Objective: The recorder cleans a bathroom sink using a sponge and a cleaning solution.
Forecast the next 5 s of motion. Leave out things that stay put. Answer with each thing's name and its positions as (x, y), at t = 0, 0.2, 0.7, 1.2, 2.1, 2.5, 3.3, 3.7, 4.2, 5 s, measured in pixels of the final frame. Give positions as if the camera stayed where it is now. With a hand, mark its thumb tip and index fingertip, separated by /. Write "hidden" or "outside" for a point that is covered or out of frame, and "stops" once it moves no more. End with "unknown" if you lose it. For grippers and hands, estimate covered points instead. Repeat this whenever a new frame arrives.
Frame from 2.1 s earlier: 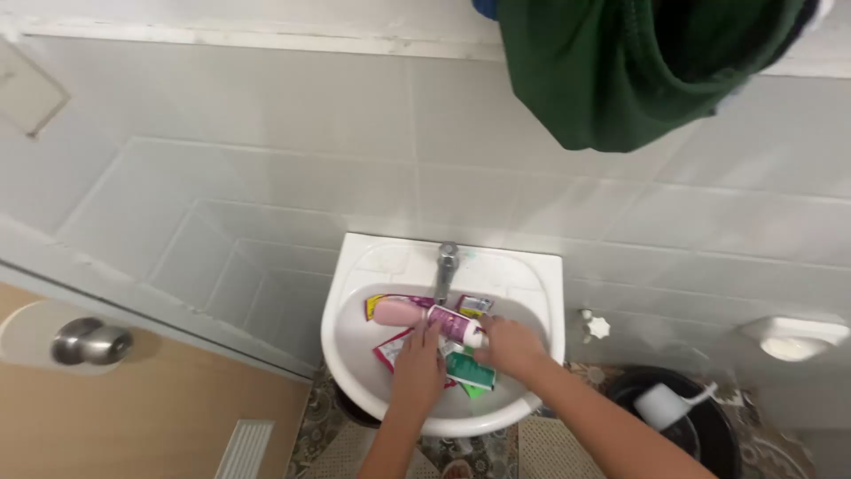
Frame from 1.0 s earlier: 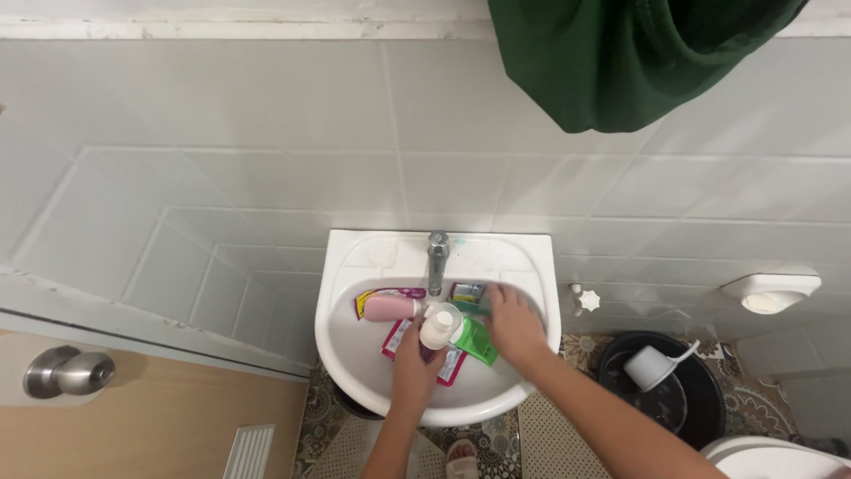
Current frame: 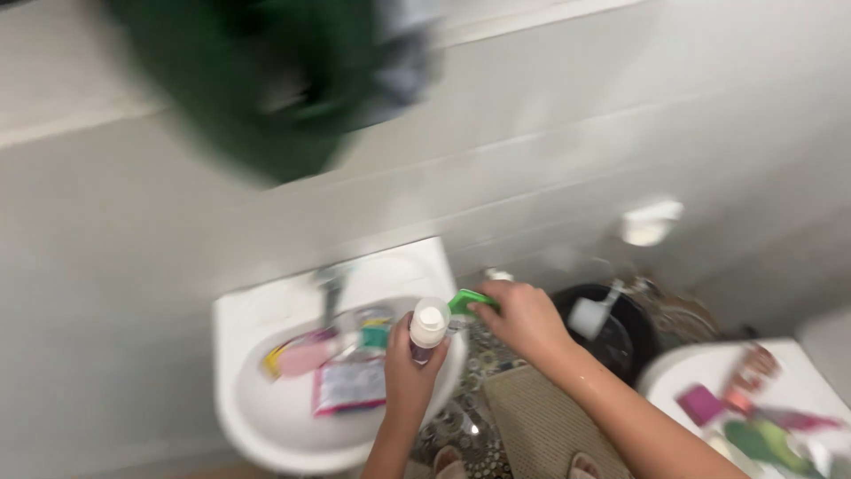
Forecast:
purple bottle with white cap: (427, 331) (555, 308) (779, 366) (803, 379) (815, 389) (815, 389) hidden hidden hidden hidden
bright green tube: (467, 303) (682, 285) outside outside (827, 414) stops
teal sachet: (374, 337) (374, 337) hidden hidden hidden hidden (402, 336) (399, 343) (455, 325) outside
left hand: (447, 339)/(414, 313) (567, 327)/(540, 289) (786, 391)/(770, 364) (803, 398)/(793, 372) (802, 393)/(786, 360) (678, 333)/(651, 300) (375, 389)/(359, 373) (379, 382)/(368, 371) (446, 328)/(448, 322) outside
right hand: (472, 310)/(473, 301) (613, 303)/(615, 296) (846, 385)/(848, 382) outside outside (715, 354)/(713, 339) (421, 339)/(419, 327) (421, 341)/(425, 337) (469, 330)/(470, 324) outside

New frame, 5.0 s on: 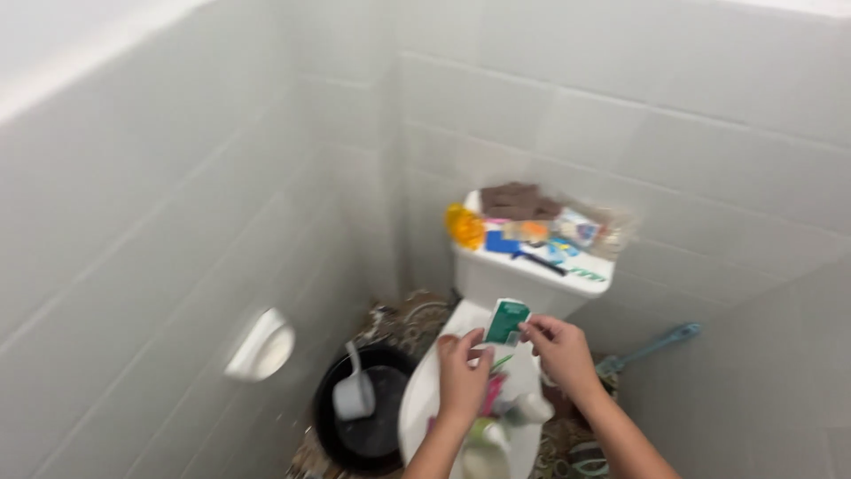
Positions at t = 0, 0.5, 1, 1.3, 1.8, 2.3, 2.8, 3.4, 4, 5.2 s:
teal sachet: (507, 322) (591, 237) (576, 242) (577, 240) (581, 228) hidden hidden hidden hidden hidden
left hand: (490, 349)/(481, 332) (567, 278)/(554, 266) (570, 277)/(557, 264) (574, 270)/(561, 257) (515, 272)/(509, 257) outside outside outside outside outside
right hand: (524, 328)/(522, 328) (598, 248)/(597, 252) (583, 252)/(583, 254) (586, 252)/(586, 247) (531, 280)/(524, 275) (243, 472)/(237, 459) outside outside outside outside

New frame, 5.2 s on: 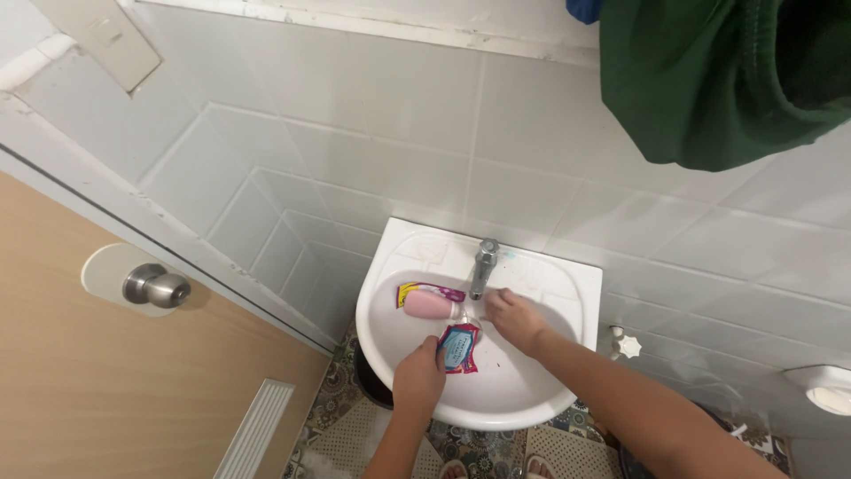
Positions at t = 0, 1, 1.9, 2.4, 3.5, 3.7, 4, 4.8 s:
bunch of colourful sachets: (459, 349) (436, 348) (440, 347) (462, 340) (387, 365) (401, 358) (420, 353) (652, 419)
pale pink bottle: (429, 305) (429, 305) (429, 305) (429, 305) (457, 332) (510, 329) (513, 332) (785, 472)
left hand: (442, 350)/(435, 349) (426, 349)/(419, 357) (417, 347)/(412, 347) (430, 346)/(429, 347) (375, 372)/(365, 365) (391, 364)/(383, 358) (412, 358)/(402, 353) (663, 420)/(641, 409)
right hand: (511, 322)/(500, 304) (455, 314)/(457, 296) (448, 334)/(446, 331) (514, 333)/(507, 335) (463, 353)/(471, 336) (502, 352)/(509, 336) (507, 346)/(507, 340) (787, 478)/(778, 463)

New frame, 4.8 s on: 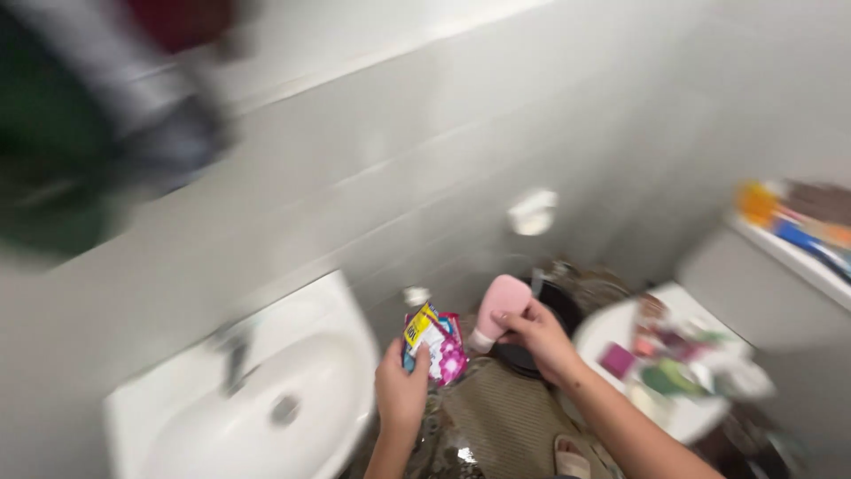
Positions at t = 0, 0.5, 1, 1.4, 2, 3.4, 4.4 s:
bunch of colourful sachets: (435, 345) (648, 336) (765, 318) (808, 316) (735, 320) (585, 300) (441, 339)
pale pink bottle: (501, 309) (755, 321) outside outside (740, 361) hidden hidden
left hand: (424, 345)/(415, 348) (646, 328)/(635, 325) (762, 310)/(751, 310) (807, 306)/(794, 306) (734, 310)/(720, 307) (571, 298)/(552, 290) (418, 360)/(417, 359)
right hand: (498, 313)/(496, 306) (754, 327)/(749, 319) outside outside (746, 362)/(743, 355) (593, 296)/(583, 296) (447, 330)/(443, 331)

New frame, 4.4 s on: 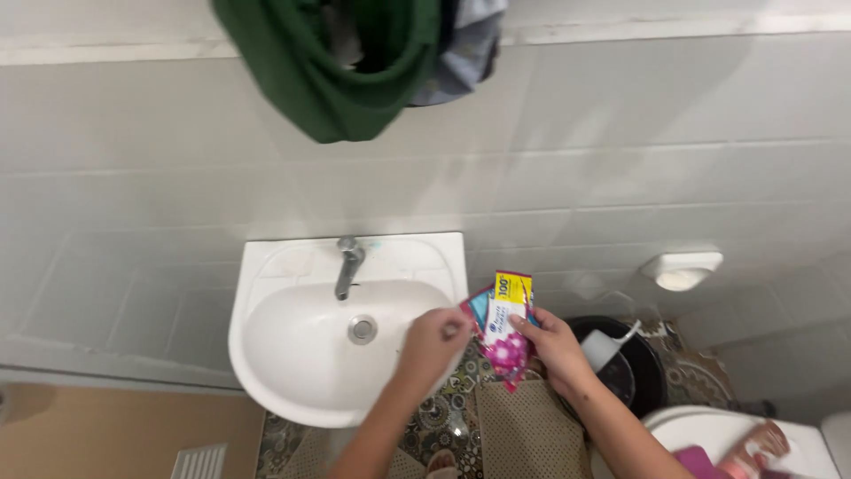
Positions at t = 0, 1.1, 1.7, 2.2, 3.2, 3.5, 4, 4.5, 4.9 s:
bunch of colourful sachets: (503, 323) outside outside outside outside outside outside outside hidden
white plastic water dipper: (601, 350) (601, 350) (601, 350) (601, 350) (601, 350) (601, 350) (601, 350) (601, 350) (569, 350)
left hand: (472, 331)/(472, 329) outside outside outside (389, 376)/(389, 368) (402, 371)/(403, 361) (490, 372)/(487, 363) (581, 363)/(575, 354) (568, 355)/(568, 346)
right hand: (515, 319)/(509, 316) outside outside outside (481, 383)/(476, 374) (468, 359)/(474, 345) (535, 342)/(533, 339) (582, 369)/(581, 372) (568, 354)/(565, 354)

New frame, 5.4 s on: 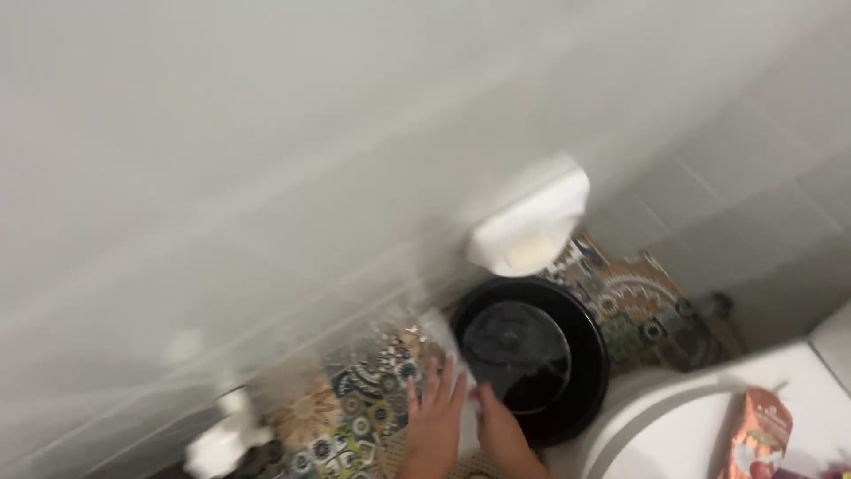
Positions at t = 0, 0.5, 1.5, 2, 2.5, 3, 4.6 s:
white plastic water dipper: (455, 386) (321, 474) (311, 436) (299, 442) (303, 435) (298, 443) outside
white star-shaped tap knob: (215, 450) (215, 450) (215, 450) (215, 450) (215, 450) (214, 450) outside
left hand: (451, 411)/(462, 374) outside outside outside outside outside outside
right hand: (483, 416)/(475, 393) outside/(269, 432) (325, 409)/(322, 400) (313, 404)/(307, 397) (315, 404)/(315, 399) (258, 456)/(231, 388) outside

